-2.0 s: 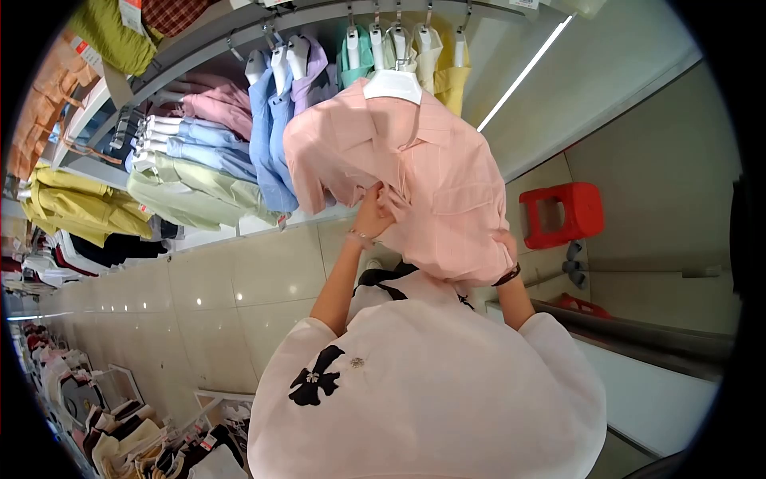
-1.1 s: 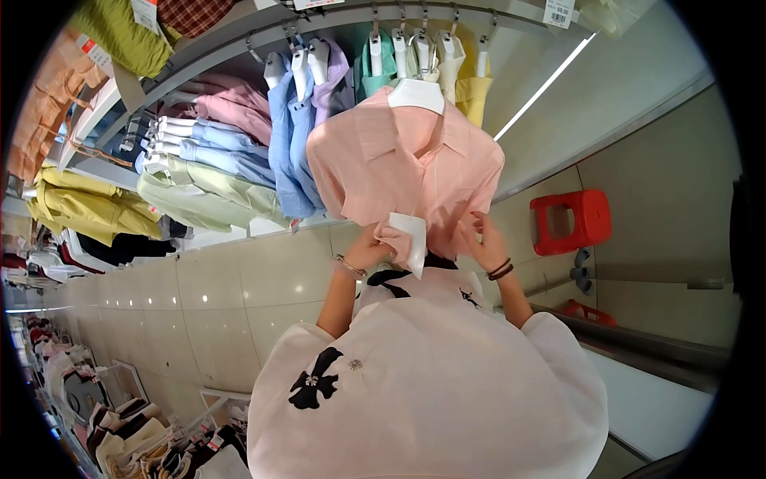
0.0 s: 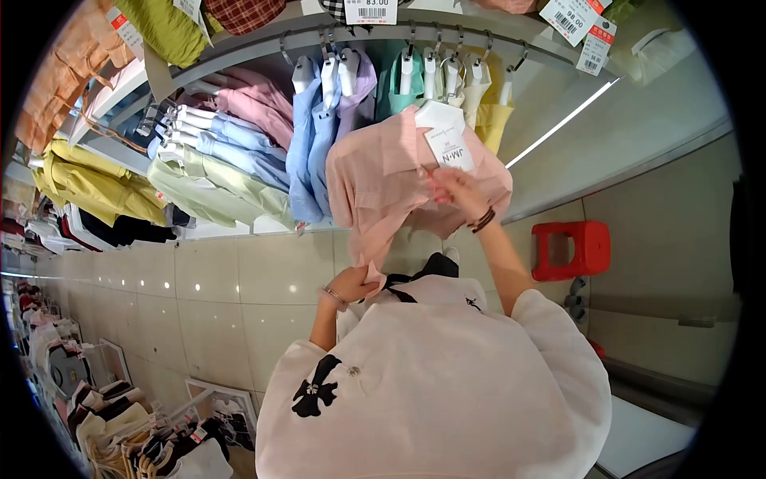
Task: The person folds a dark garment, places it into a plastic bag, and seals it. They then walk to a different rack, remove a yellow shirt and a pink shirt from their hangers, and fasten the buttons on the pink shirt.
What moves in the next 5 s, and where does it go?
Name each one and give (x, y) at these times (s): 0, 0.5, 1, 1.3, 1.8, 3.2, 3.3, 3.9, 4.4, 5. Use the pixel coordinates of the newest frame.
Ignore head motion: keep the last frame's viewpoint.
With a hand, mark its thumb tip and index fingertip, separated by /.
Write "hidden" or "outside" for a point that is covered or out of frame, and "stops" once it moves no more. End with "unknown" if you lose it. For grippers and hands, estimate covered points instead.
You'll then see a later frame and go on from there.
pink short-sleeved shirt: (409, 174) (411, 178) (412, 177) (412, 175) (408, 184) (426, 188) stops
left hand: (377, 284)/(369, 279) (391, 287)/(376, 278) (382, 289)/(366, 285) (374, 297)/(360, 292) (363, 315)/(359, 303) (403, 247)/(408, 252) (404, 249)/(409, 255) (406, 258)/(406, 260) (396, 266)/(393, 260) (412, 261)/(404, 261)
right hand: (439, 177)/(431, 174) (408, 196)/(411, 197) (425, 187)/(426, 189) (417, 190)/(423, 191) (414, 217)/(421, 213) (425, 242)/(445, 225) (426, 245)/(442, 228) (409, 259)/(416, 258) (420, 261)/(426, 259) (426, 265)/(433, 256)

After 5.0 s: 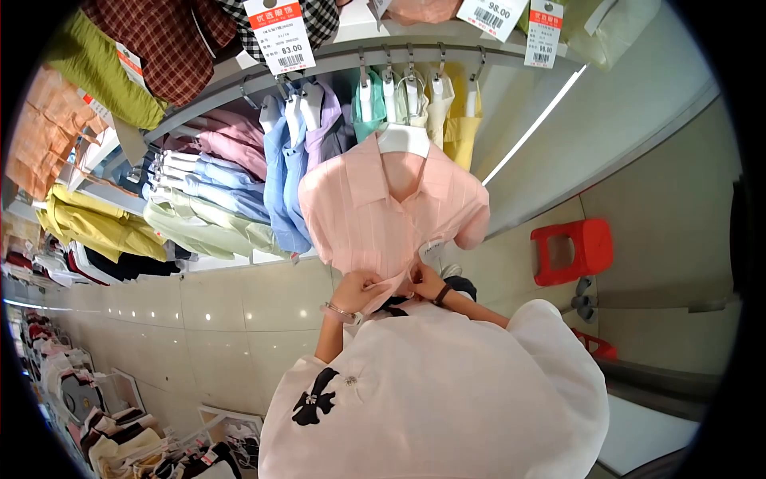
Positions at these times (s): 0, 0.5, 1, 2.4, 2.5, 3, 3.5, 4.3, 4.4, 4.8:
pink short-sleeved shirt: (393, 212) (392, 206) (386, 197) (398, 215) (399, 216) (398, 224) (396, 227) (394, 224) (394, 224) (397, 230)
left hand: (386, 286)/(380, 286) (381, 278)/(378, 282) (370, 260)/(366, 263) (398, 277)/(391, 283) (397, 278)/(390, 285) (397, 285)/(391, 292) (385, 291)/(380, 294) (395, 289)/(392, 289) (401, 291)/(398, 292) (413, 298)/(410, 299)
right hand: (406, 287)/(413, 277) (403, 286)/(403, 276) (380, 272)/(377, 263) (400, 300)/(404, 275) (400, 301)/(407, 273) (408, 306)/(421, 300) (410, 295)/(410, 297) (409, 295)/(415, 297) (410, 291)/(415, 297) (424, 290)/(426, 300)

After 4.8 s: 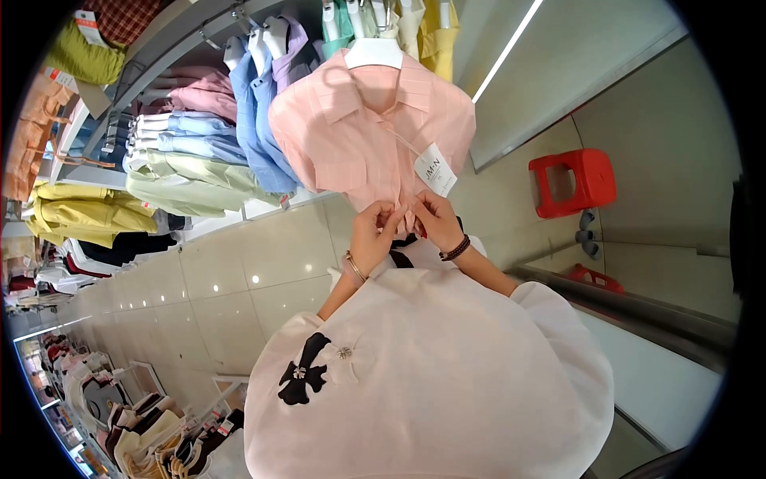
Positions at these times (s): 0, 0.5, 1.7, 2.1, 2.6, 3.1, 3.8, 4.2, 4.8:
left hand: (400, 212)/(397, 214) (396, 200)/(394, 202) (389, 200)/(388, 202) (388, 201)/(389, 202) (385, 203)/(386, 205) (394, 213)/(392, 204) (387, 209)/(386, 204) (377, 205)/(375, 198) (364, 196)/(368, 198)
right hand: (410, 200)/(414, 212) (428, 191)/(437, 196) (406, 190)/(409, 200) (402, 194)/(408, 203) (395, 197)/(408, 205) (401, 197)/(410, 206) (394, 196)/(401, 199) (382, 210)/(390, 184) (377, 218)/(392, 186)

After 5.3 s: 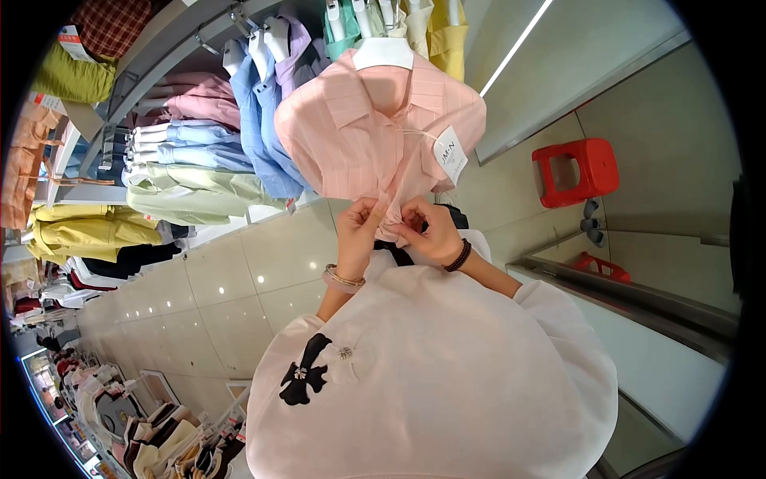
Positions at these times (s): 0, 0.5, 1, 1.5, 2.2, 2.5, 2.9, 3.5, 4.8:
left hand: (383, 202)/(385, 209) (385, 203)/(385, 210) (391, 207)/(392, 211) (385, 209)/(388, 211) (382, 204)/(384, 206) (380, 205)/(381, 202) (371, 203)/(369, 195) (379, 206)/(370, 193) (405, 215)/(396, 201)
right hand: (396, 227)/(408, 219) (403, 240)/(395, 234) (394, 213)/(397, 221) (400, 216)/(400, 224) (400, 217)/(406, 219) (400, 215)/(406, 216) (408, 206)/(415, 209) (410, 204)/(420, 203) (407, 216)/(408, 222)

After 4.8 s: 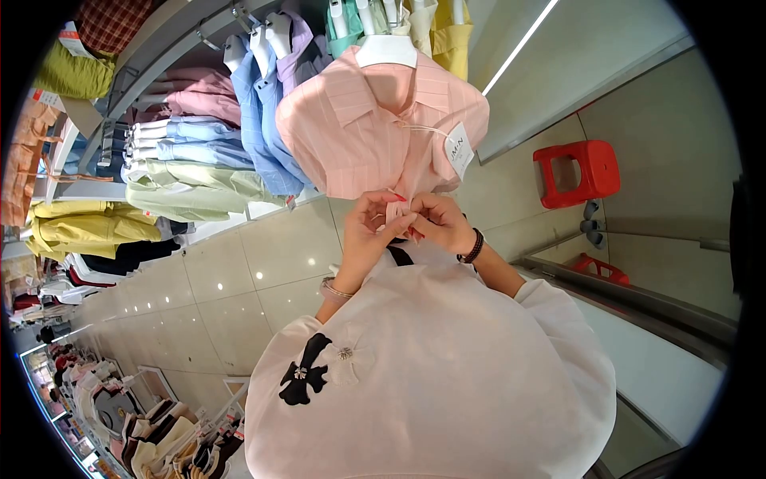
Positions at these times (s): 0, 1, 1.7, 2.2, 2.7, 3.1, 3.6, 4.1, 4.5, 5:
left hand: (408, 217)/(400, 202) (402, 217)/(399, 204) (402, 214)/(396, 214) (406, 222)/(399, 219) (409, 221)/(405, 216) (399, 208)/(393, 199) (406, 212)/(399, 198) (411, 219)/(404, 205) (400, 199)/(390, 190) (382, 204)/(371, 198)
right hand: (410, 217)/(411, 223) (411, 210)/(411, 216) (404, 208)/(406, 216) (405, 213)/(407, 230) (415, 217)/(417, 233) (422, 217)/(426, 237) (423, 209)/(422, 228) (417, 204)/(419, 225) (423, 189)/(424, 210) (410, 200)/(417, 219)

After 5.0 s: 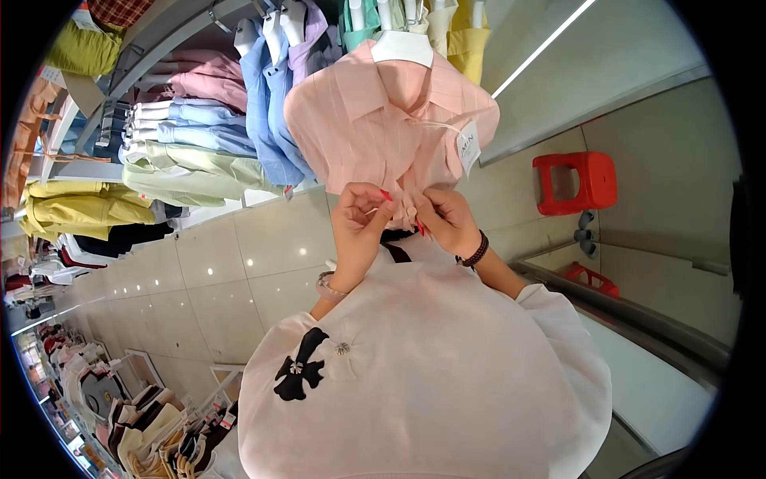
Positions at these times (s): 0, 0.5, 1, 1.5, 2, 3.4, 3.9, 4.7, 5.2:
pink short-sleeved shirt: (391, 127) (404, 135) (412, 140) (416, 138) (413, 134) (409, 132) (410, 132) (412, 133) (416, 133)
left hand: (391, 203)/(380, 197) (417, 215)/(405, 204) (428, 218)/(418, 209) (432, 220)/(425, 213) (429, 217)/(419, 208) (428, 220)/(417, 212) (431, 226)/(422, 220) (446, 239)/(434, 222) (450, 237)/(441, 222)
right hand: (418, 201)/(423, 221) (433, 215)/(439, 232) (445, 219)/(450, 235) (449, 215)/(451, 235) (446, 209)/(446, 229) (441, 214)/(446, 223) (444, 204)/(444, 223) (445, 210)/(444, 234) (448, 212)/(447, 237)

